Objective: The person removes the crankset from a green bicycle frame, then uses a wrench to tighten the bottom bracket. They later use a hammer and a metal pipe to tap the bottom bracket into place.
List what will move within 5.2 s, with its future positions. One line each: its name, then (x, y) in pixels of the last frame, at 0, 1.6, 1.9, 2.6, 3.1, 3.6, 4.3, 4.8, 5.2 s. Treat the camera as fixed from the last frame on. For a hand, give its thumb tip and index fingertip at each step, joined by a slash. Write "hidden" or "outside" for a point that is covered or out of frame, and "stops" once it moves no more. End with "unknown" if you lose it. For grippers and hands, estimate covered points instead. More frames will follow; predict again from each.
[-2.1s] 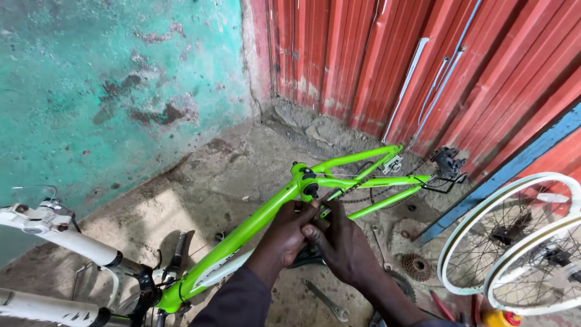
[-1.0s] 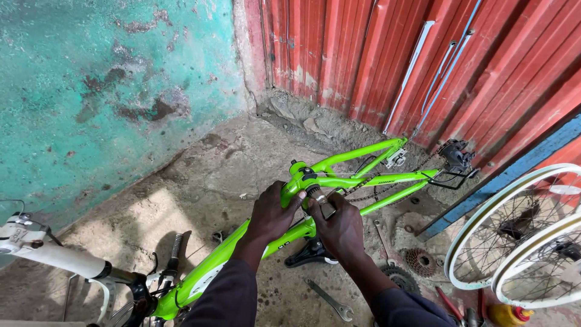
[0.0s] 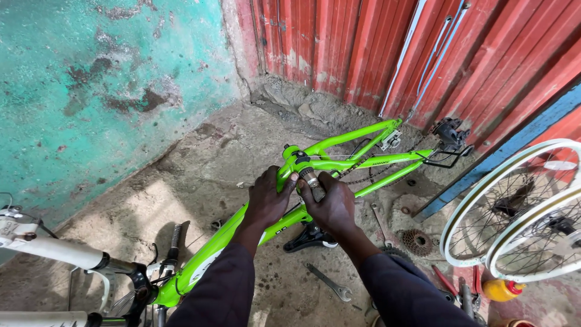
green bicycle frame with white fork: (285, 174) (269, 171) (269, 171) (283, 165) (285, 161) (286, 160) (290, 160) (290, 164) (302, 158)
splined bottom bracket wrench: (312, 183) (327, 190) (326, 186) (328, 187) (333, 194) (318, 194) (324, 192) (330, 189) (330, 188)
left hand: (295, 174)/(283, 179) (311, 177)/(317, 195) (323, 210)/(274, 145) (329, 199)/(276, 146) (334, 205)/(281, 149) (330, 200)/(280, 147) (334, 199)/(285, 144) (327, 199)/(288, 143) (337, 203)/(298, 136)
right hand: (300, 182)/(317, 193) (349, 190)/(350, 183) (337, 188)/(342, 180) (337, 191)/(340, 179) (369, 134)/(392, 91) (329, 208)/(329, 211) (330, 200)/(343, 191) (331, 198)/(350, 181) (334, 194)/(352, 181)

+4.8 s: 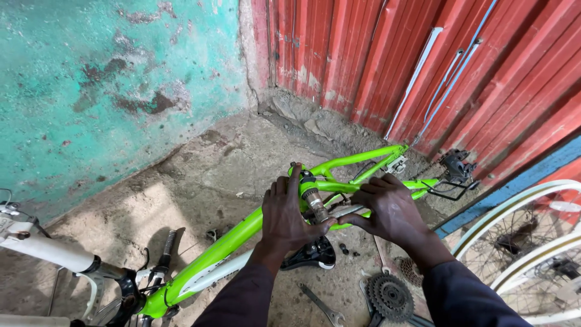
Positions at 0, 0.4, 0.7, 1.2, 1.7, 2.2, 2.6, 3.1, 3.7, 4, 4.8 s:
green bicycle frame with white fork: (302, 184) (315, 180) (314, 178) (314, 181) (315, 182) (314, 182) (291, 187) stops
splined bottom bracket wrench: (338, 213) (337, 211) (337, 208) (347, 207) (346, 208) (339, 210) (338, 213) (340, 212) (351, 210) (353, 210) (362, 195)
left hand: (333, 222)/(300, 162) (343, 227)/(310, 156) (342, 215)/(315, 166) (340, 218)/(314, 170) (344, 218)/(319, 169) (342, 217)/(317, 170) (345, 221)/(291, 168) (319, 191)/(325, 201) (327, 191)/(321, 206) (327, 193)/(321, 206) (350, 174)/(375, 191)
right hand: (338, 221)/(358, 206) (341, 218)/(359, 206) (340, 213)/(356, 205) (453, 114)/(429, 102) (389, 132)/(390, 134) (354, 210)/(367, 195) (346, 219)/(366, 205) (348, 216)/(355, 202) (346, 216)/(367, 208) (346, 217)/(366, 211) (349, 231)/(346, 200)

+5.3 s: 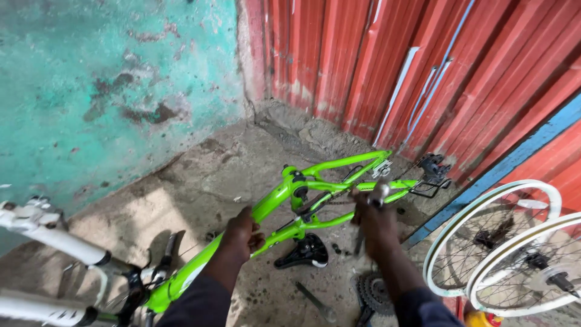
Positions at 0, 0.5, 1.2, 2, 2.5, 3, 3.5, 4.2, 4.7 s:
green bicycle frame with white fork: (280, 194) (279, 205) (280, 202) (271, 210) (273, 211) (275, 210) (275, 210) (279, 207) (286, 209)
splined bottom bracket wrench: (374, 202) (356, 201) (362, 193) (356, 225) (356, 224) (325, 231) outside stops
left hand: (249, 209)/(254, 223) (239, 216)/(237, 246) (259, 234)/(244, 231) (235, 213)/(237, 211) (244, 214)/(234, 228) (247, 256)/(234, 255) (250, 282)/(235, 277) (260, 286)/(245, 280) (263, 263)/(252, 261)
right hand: (356, 191)/(360, 204) (334, 207)/(344, 194) (344, 203)/(351, 196) (339, 239)/(359, 235) (345, 238)/(357, 238) (326, 263)/(325, 241) (296, 326)/(291, 315) (353, 236)/(368, 231) (362, 242)/(376, 236)

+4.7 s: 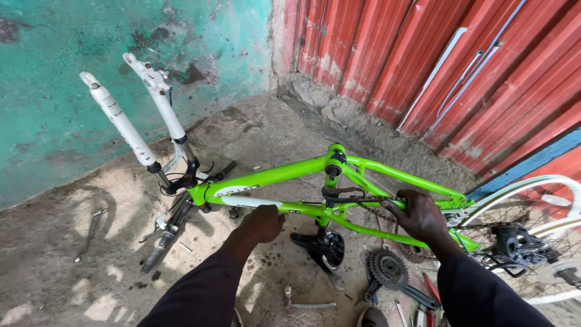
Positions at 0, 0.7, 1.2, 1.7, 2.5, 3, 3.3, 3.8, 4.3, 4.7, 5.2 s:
green bicycle frame with white fork: (313, 166) (310, 163) (331, 149) (336, 135) (329, 154) (255, 180) (239, 185) (241, 191) (235, 176) (262, 174) (325, 159)
left hand: (284, 217)/(273, 216) (269, 165)/(274, 174) (314, 146)/(321, 149) (335, 155)/(336, 168) (278, 254)/(260, 253) (172, 213)/(170, 236) (181, 238)/(179, 252) (221, 248)/(216, 269) (214, 234)/(206, 249) (218, 230)/(210, 242) (267, 176)/(249, 184)
right hand: (386, 203)/(398, 201) (402, 210)/(408, 222) (403, 245)/(405, 255) (391, 212)/(399, 226) (365, 213)/(372, 232) (221, 252)/(219, 255) (200, 270)/(198, 272) (265, 194)/(267, 209) (238, 176)/(236, 192) (257, 177)/(249, 192) (321, 152)/(313, 162)

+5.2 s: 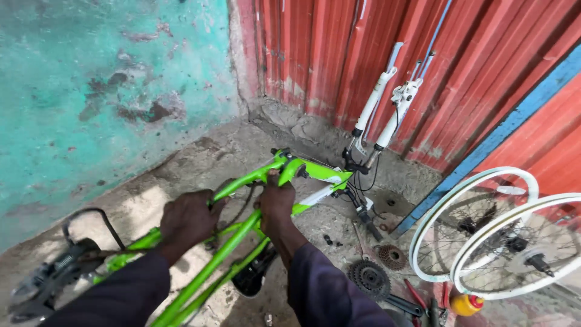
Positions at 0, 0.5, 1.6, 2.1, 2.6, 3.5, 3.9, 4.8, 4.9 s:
green bicycle frame with white fork: (281, 177) (265, 178) (259, 186) (250, 196) (255, 192) stops
splined bottom bracket wrench: outside outside outside outside (274, 297) (380, 276) (378, 289) (378, 241) (364, 227)
metal pipe hammer: (434, 312) (434, 312) (434, 312) (434, 312) (434, 312) (434, 312) (434, 312) outside outside
left hand: (223, 201)/(208, 210) (207, 195)/(196, 201) (234, 216)/(227, 216) (229, 223)/(211, 216) (261, 250)/(260, 227) (375, 285)/(370, 281) (377, 301)/(375, 294) (357, 246)/(355, 234) (342, 232)/(339, 223)
right hand: (274, 172)/(269, 182) (252, 171)/(246, 184) (293, 321)/(296, 318) outside (285, 304)/(289, 286) outside outside outside outside

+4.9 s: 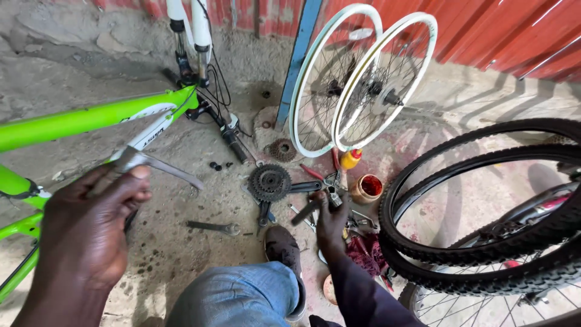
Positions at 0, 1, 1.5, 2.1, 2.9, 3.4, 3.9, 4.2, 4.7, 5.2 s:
splined bottom bracket wrench: (150, 163) outside outside outside outside outside outside outside outside outside
metal pipe hammer: (316, 205) outside (29, 41) (33, 45) (20, 46) (22, 46) (23, 46) (26, 47) outside outside
left hand: (141, 179)/(135, 168) outside outside outside outside outside outside outside outside outside
right hand: (322, 194)/(326, 190) outside outside outside outside outside outside outside/(4, 99) outside outside

